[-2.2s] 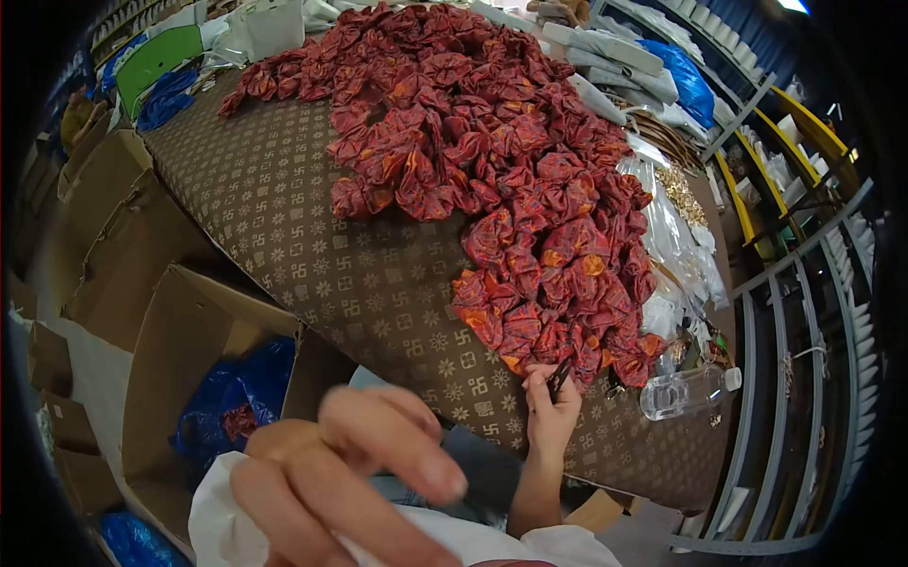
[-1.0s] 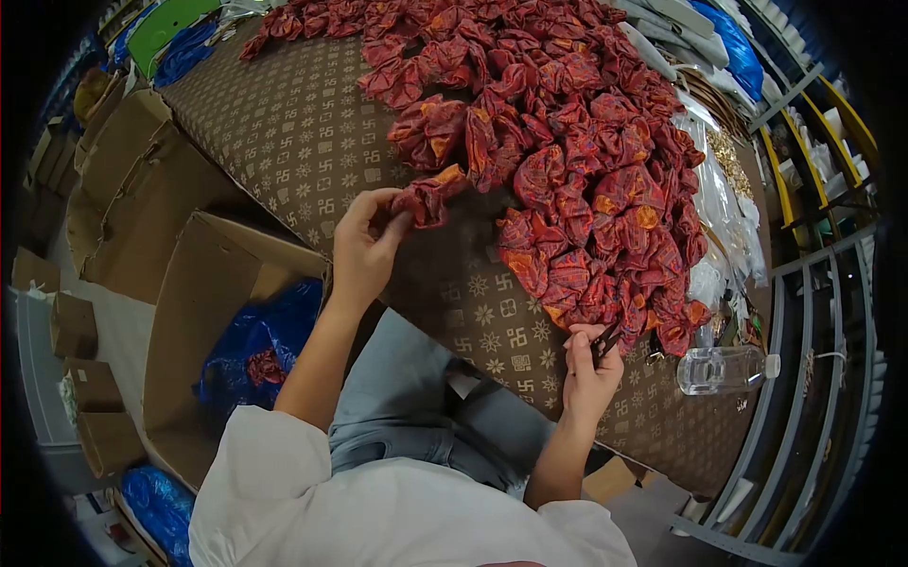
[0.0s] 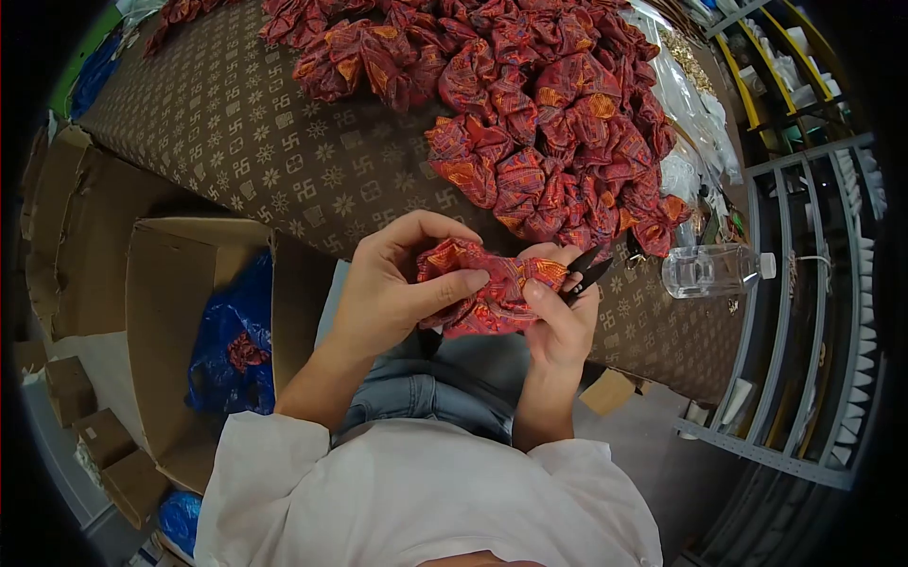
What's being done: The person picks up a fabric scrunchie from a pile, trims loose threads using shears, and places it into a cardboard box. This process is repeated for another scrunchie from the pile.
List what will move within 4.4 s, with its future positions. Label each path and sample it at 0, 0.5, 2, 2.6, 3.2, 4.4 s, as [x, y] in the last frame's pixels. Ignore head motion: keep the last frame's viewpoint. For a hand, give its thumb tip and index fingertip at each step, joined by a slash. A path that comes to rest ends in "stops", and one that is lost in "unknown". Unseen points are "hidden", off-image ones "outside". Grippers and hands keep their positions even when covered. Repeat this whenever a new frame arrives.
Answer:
red patterned fabric scrunchie: [490, 289] [472, 277] [432, 324] [437, 330] [446, 329] [432, 272]
small black thread shears: [583, 275] [557, 297] [511, 317] [512, 317] [512, 313] [502, 321]
left hand: [475, 281]/[469, 245] [479, 294]/[484, 266] [466, 322]/[471, 302] [471, 328]/[476, 307] [472, 330]/[477, 306] [461, 320]/[464, 299]
right hand: [529, 285]/[545, 268] [505, 286]/[530, 250] [501, 335]/[514, 282] [505, 333]/[510, 287] [505, 330]/[512, 285] [480, 339]/[504, 292]

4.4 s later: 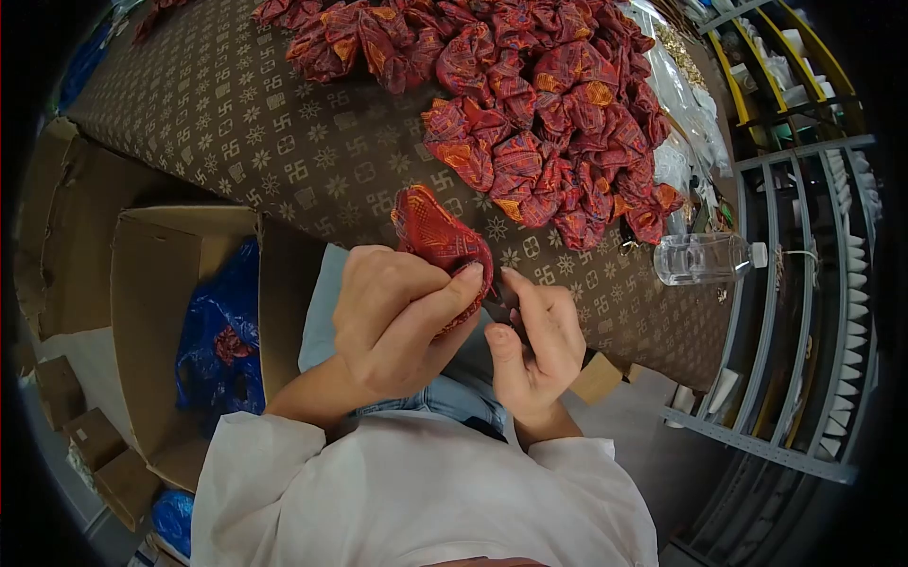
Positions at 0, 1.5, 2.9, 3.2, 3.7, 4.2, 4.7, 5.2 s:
red patterned fabric scrunchie: [443, 248] [487, 292] [484, 274] [486, 296] [486, 296] [482, 304] [470, 280] [471, 282]
small black thread shears: [506, 302] [564, 285] [553, 316] [579, 285] [595, 283] [582, 278] [520, 307] [510, 303]
left hand: [463, 301]/[471, 278] [486, 319]/[487, 292] [482, 300]/[492, 280] [486, 308]/[494, 288] [489, 312]/[499, 283] [481, 311]/[485, 296] [472, 299]/[470, 283] [474, 303]/[474, 287]
right hand: [483, 321]/[509, 273] [516, 289]/[526, 236] [507, 292]/[521, 278] [537, 278]/[534, 280] [559, 281]/[548, 285] [548, 283]/[539, 274] [511, 322]/[532, 278] [500, 319]/[520, 281]

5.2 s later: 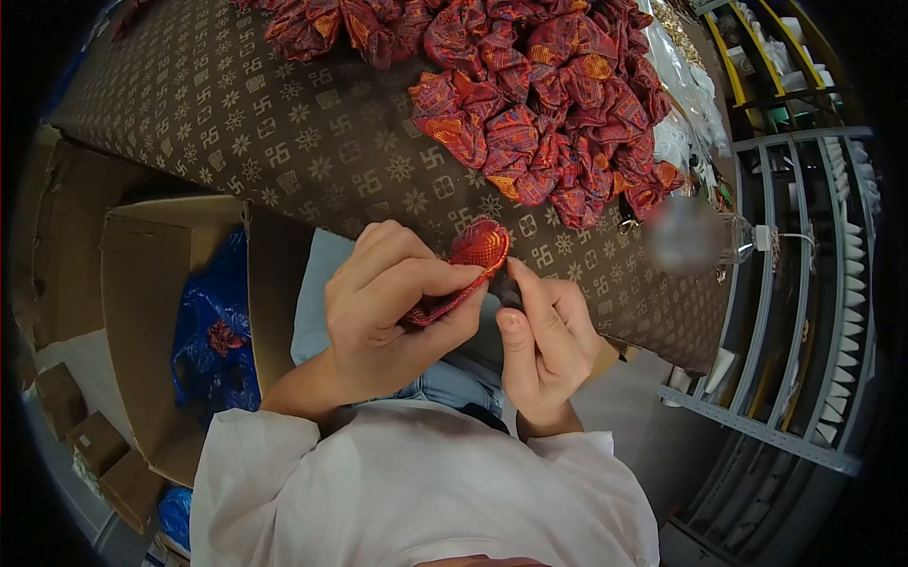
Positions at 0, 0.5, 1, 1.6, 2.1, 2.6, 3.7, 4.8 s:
red patterned fabric scrunchie: [465, 266] [466, 268] [468, 268] [468, 268] [439, 259] [480, 304] [441, 296] [452, 225]
small black thread shears: [508, 289] [509, 291] [508, 290] [568, 276] [618, 268] [608, 234] [526, 257] [570, 224]
left hand: [470, 289]/[469, 273] [469, 294]/[470, 275] [470, 295]/[471, 276] [467, 287]/[470, 272] [428, 258]/[429, 237] [280, 173]/[308, 187] [443, 260]/[441, 250] [340, 179]/[352, 171]
right hand: [498, 306]/[519, 265] [499, 305]/[519, 263] [498, 306]/[517, 264] [558, 291]/[560, 238] [584, 262]/[567, 272] [563, 254]/[555, 239] [484, 273]/[498, 235] [502, 233]/[528, 220]

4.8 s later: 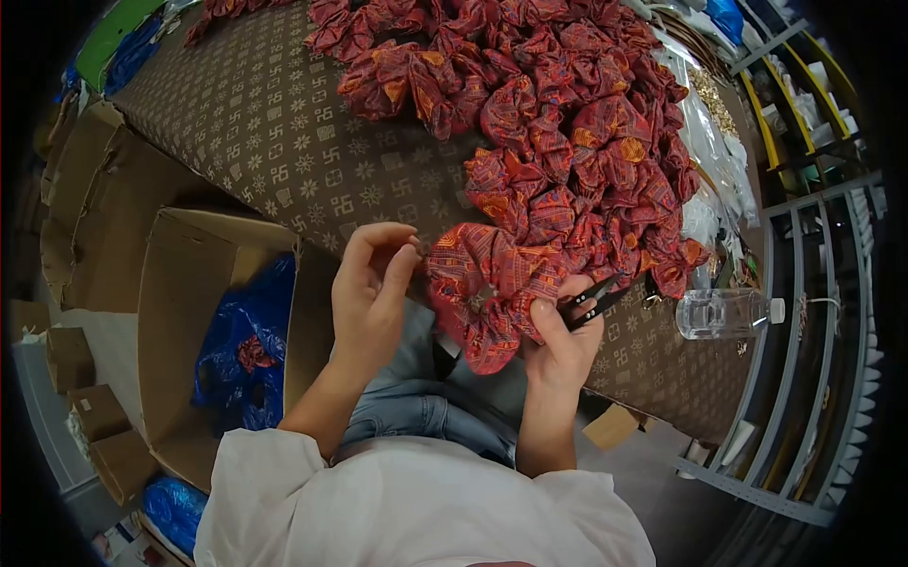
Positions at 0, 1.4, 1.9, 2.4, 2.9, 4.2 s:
red patterned fabric scrunchie: [491, 293] [453, 313] [523, 252] [196, 343] [235, 353] [269, 357]
red patterned fabric scrunchie: [562, 227] [562, 227] [562, 227] [562, 227] [562, 227] [614, 256]
small black thread shears: [592, 301] [574, 288] [484, 292] [405, 296] [468, 273] [661, 299]
left hand: [402, 242]/[412, 237] [396, 330]/[426, 278] [333, 300]/[341, 290] [190, 345]/[187, 337] [244, 334]/[237, 330] [478, 514]/[507, 441]
right hand: [533, 305]/[556, 295] [531, 296]/[528, 259] [539, 267]/[544, 239] [373, 302]/[374, 287] [435, 270]/[436, 267] [656, 284]/[657, 270]

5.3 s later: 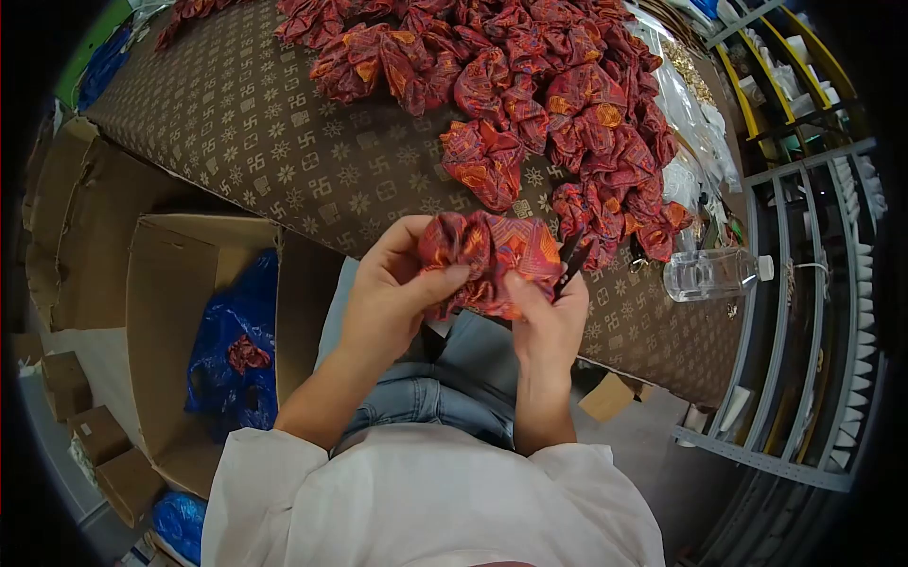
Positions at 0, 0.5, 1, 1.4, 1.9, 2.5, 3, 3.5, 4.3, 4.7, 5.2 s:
red patterned fabric scrunchie: [490, 262] [499, 300] [500, 294] [483, 283] [500, 311] [481, 275] [498, 284] [495, 282] [490, 249] [486, 264] [503, 280]
small black thread shears: [570, 264] [581, 263] [586, 278] [560, 267] [575, 262] [570, 263] [587, 283] [578, 273] [565, 244] [589, 235] [589, 238]
left hand: [471, 273]/[462, 229] [484, 335]/[493, 261] [451, 319]/[471, 258] [495, 284]/[489, 258] [498, 307]/[498, 250] [431, 226]/[456, 227] [475, 276]/[477, 215] [494, 265]/[489, 248] [492, 269]/[492, 229] [422, 204]/[451, 218] [455, 309]/[472, 242]
right hand: [506, 274]/[528, 233] [555, 298]/[546, 260] [542, 305]/[536, 286] [501, 287]/[522, 247] [522, 287]/[517, 266] [524, 292]/[527, 263] [542, 307]/[542, 274] [521, 272]/[543, 245] [501, 246]/[531, 208] [559, 245]/[552, 225] [580, 253]/[557, 232]

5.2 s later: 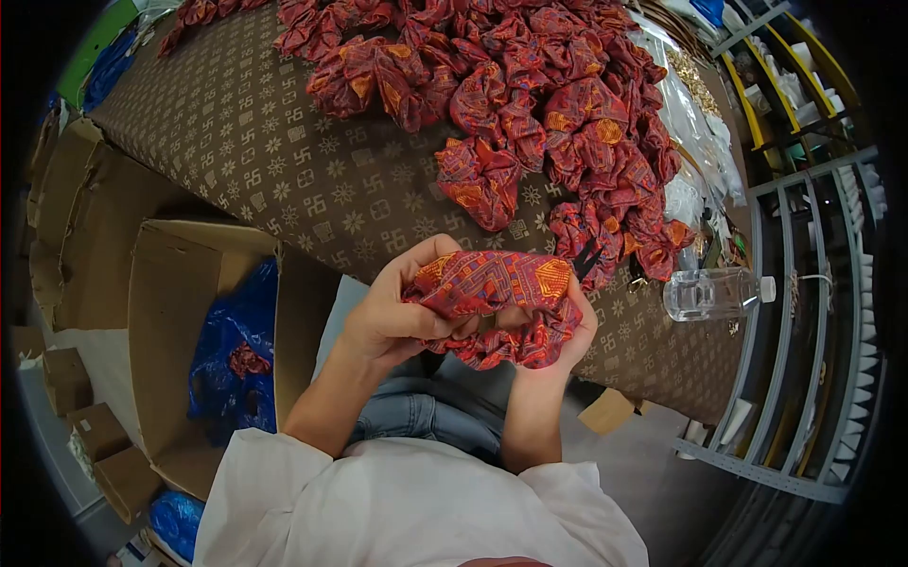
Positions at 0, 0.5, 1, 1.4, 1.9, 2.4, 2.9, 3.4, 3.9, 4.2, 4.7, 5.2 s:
red patterned fabric scrunchie: [494, 305] [492, 344] [469, 321] [481, 319] [485, 322] [491, 287] [496, 275] [507, 287] [481, 307] [488, 306] [460, 267] [437, 251]
small black thread shears: [583, 262] [578, 322] [531, 318] [604, 299] [602, 301] [575, 292] [565, 292] [617, 266] [586, 289] [594, 277] [548, 318] [588, 340]
left hand: [441, 338]/[460, 270] [453, 373]/[475, 268] [462, 324]/[456, 302] [425, 303]/[421, 292] [467, 320]/[449, 298] [477, 359]/[484, 349] [492, 270]/[487, 240] [414, 220]/[450, 259] [388, 243]/[421, 269] [401, 270]/[466, 251] [453, 291]/[443, 212] [361, 255]/[371, 195]
right hand: [574, 278]/[550, 256] [515, 347]/[531, 330] [485, 349]/[505, 291] [555, 316]/[563, 305] [556, 312]/[555, 305] [537, 296]/[532, 280] [523, 286]/[549, 250] [600, 273]/[573, 240] [540, 323]/[536, 293] [566, 294]/[560, 277] [485, 312]/[515, 280] [531, 300]/[551, 304]

